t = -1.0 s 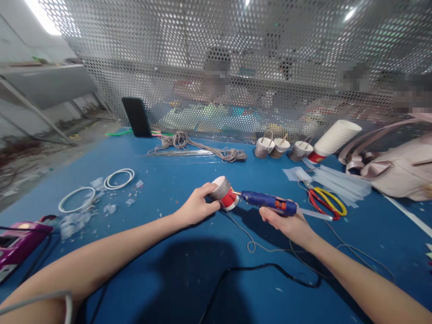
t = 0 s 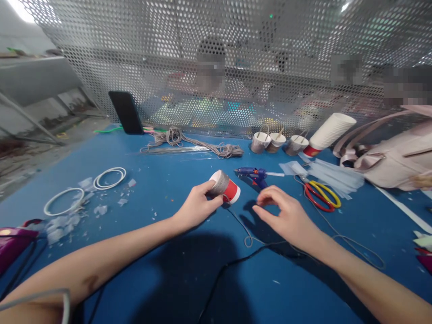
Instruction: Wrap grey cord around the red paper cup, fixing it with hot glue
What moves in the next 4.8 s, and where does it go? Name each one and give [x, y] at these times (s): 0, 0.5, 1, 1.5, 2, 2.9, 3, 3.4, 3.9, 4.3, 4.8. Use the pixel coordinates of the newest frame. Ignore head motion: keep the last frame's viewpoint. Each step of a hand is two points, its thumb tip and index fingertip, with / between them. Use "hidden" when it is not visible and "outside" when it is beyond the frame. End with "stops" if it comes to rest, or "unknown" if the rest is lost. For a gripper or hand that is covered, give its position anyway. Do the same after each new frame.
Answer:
red paper cup partly wrapped in cord: [226, 187] [219, 182] [222, 194] [223, 197] [224, 198] [224, 200] [224, 200] [225, 200] [225, 199] [226, 199] [229, 195]
length of grey cord: [248, 238] [251, 239] [256, 235] [256, 233] [256, 233] [257, 236] [257, 236] [258, 237] [258, 237] [261, 238] [265, 239]
left hand: [221, 197]/[222, 198] [215, 194]/[212, 198] [224, 203]/[223, 206] [222, 205]/[224, 208] [223, 205]/[220, 210] [224, 206]/[217, 211] [224, 205]/[217, 211] [223, 205]/[218, 210] [222, 204]/[218, 211] [224, 198]/[223, 210] [223, 201]/[226, 205]
right hand: [256, 206]/[261, 205] [228, 207]/[232, 203] [231, 200]/[227, 204] [231, 199]/[229, 204] [232, 199]/[230, 204] [231, 199]/[232, 204] [232, 200]/[232, 204] [233, 199]/[232, 202] stops

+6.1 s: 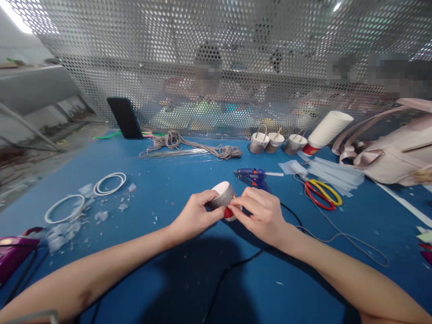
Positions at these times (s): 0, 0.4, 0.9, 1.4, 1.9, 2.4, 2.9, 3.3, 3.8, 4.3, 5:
red paper cup partly wrapped in cord: [225, 199] [227, 205] [225, 212] [226, 213] [226, 212] [222, 208] [217, 198] [219, 202] stops
length of grey cord: [302, 229] [302, 229] [265, 240] [263, 241] [261, 241] [292, 231] [261, 242] [263, 239] [239, 230] stops
left hand: [225, 208]/[221, 212] [225, 204]/[226, 213] [223, 197]/[228, 213] [223, 203]/[231, 211] [222, 204]/[225, 215] [220, 202]/[219, 219] [216, 199]/[217, 214] [207, 205]/[225, 204] [209, 198]/[216, 197] [205, 214]/[214, 208] [217, 215]/[217, 213]
right hand: [233, 203]/[232, 208] [235, 201]/[234, 206] [236, 203]/[234, 206] [236, 201]/[235, 206] [235, 204]/[233, 202] [230, 211]/[231, 216] [232, 201]/[232, 207] [240, 202]/[234, 207] [252, 218]/[243, 215] [266, 223]/[257, 219] [265, 227]/[256, 226]

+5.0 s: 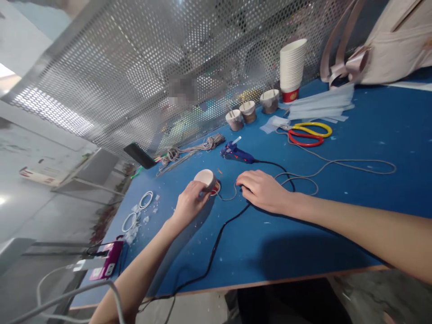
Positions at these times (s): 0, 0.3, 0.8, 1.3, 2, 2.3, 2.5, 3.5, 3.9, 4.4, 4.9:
red paper cup partly wrapped in cord: [207, 183] [210, 182] [210, 178] [212, 171] [210, 172] stops
blue hot glue gun: [232, 151] [232, 151] [232, 151] [231, 152] [232, 178] [231, 181] [231, 181] [233, 185] [234, 183] [234, 181] [233, 186]
left hand: [207, 193]/[208, 192] [210, 191]/[208, 190] [208, 187]/[208, 187] [211, 180]/[211, 179] [209, 180]/[210, 181] [209, 182]/[210, 182] stops
right hand: [243, 187]/[238, 189] [237, 188]/[232, 190] [233, 170]/[232, 172] [233, 159]/[233, 156] [229, 184]/[235, 186] [229, 187]/[234, 189] [230, 187]/[232, 190] [236, 190]/[236, 191] [236, 189]/[237, 189] [233, 187]/[237, 188] [235, 190]/[237, 191]

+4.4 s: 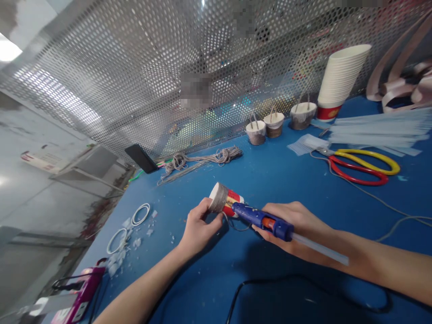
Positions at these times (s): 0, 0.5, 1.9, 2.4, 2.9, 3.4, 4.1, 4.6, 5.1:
red paper cup partly wrapped in cord: [226, 200] [226, 199] [226, 201] [226, 202] [226, 203] [226, 203] [224, 198] [221, 197] [219, 195]
blue hot glue gun: [262, 221] [260, 226] [262, 224] [263, 218] [265, 213] [264, 217] [261, 224] [266, 170] [266, 174]
left hand: [221, 214]/[223, 213] [222, 214]/[223, 213] [221, 215]/[223, 213] [220, 216]/[221, 215] [219, 217]/[221, 217] [219, 216]/[221, 216] [220, 211]/[221, 211] [219, 208]/[219, 208] [216, 206]/[218, 206]
right hand: [260, 228]/[263, 228] [262, 233]/[264, 234] [259, 229]/[266, 232] [257, 225]/[268, 232] [257, 221]/[267, 233] [256, 225]/[268, 233] [257, 231]/[268, 238] [260, 176]/[267, 182] [289, 189]/[301, 186]

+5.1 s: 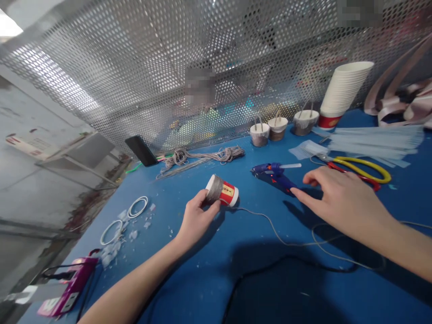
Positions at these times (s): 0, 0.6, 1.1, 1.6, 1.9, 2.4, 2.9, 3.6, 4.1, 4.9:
red paper cup partly wrapped in cord: [222, 191] [221, 195] [225, 200] [228, 206] [229, 208] [228, 210] [228, 210] [229, 211] [230, 212] [231, 208]
length of grey cord: [263, 215] [228, 210] [232, 211] [256, 237] [258, 239] [257, 239] [233, 212] [232, 212] [231, 215] [233, 210]
left hand: [219, 202]/[220, 201] [222, 207]/[222, 208] [224, 212]/[224, 216] [227, 215]/[228, 218] [227, 215]/[229, 220] [226, 216]/[227, 221] [222, 217]/[223, 223] [226, 215]/[222, 225] [222, 211]/[223, 223] [228, 218]/[227, 219]
right hand: [291, 190]/[302, 188] [231, 208]/[234, 211] [238, 212]/[235, 212] [236, 210]/[235, 215] [238, 210]/[239, 215] [237, 211]/[238, 215] [237, 208]/[237, 213] [235, 209]/[236, 214] [233, 212]/[237, 214] [235, 208]/[237, 212]

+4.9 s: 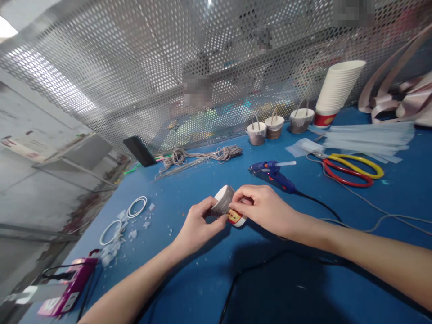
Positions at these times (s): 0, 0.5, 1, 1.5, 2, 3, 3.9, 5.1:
red paper cup partly wrapped in cord: [229, 205] [223, 194] [220, 190] [223, 192] stops
blue hot glue gun: [267, 170] [267, 170] [267, 170] [263, 169] [254, 203] [252, 214] [250, 222] [254, 202]
length of grey cord: [230, 207] [225, 222] [256, 230] stops
left hand: [226, 215]/[225, 216] [220, 206]/[220, 208] [219, 203]/[219, 202] [221, 204]/[221, 204] [221, 205]/[221, 203] [219, 205]/[219, 210] [218, 205]/[219, 210] [215, 207]/[218, 208]
right hand: [233, 205]/[234, 209] [231, 255]/[235, 261] unknown

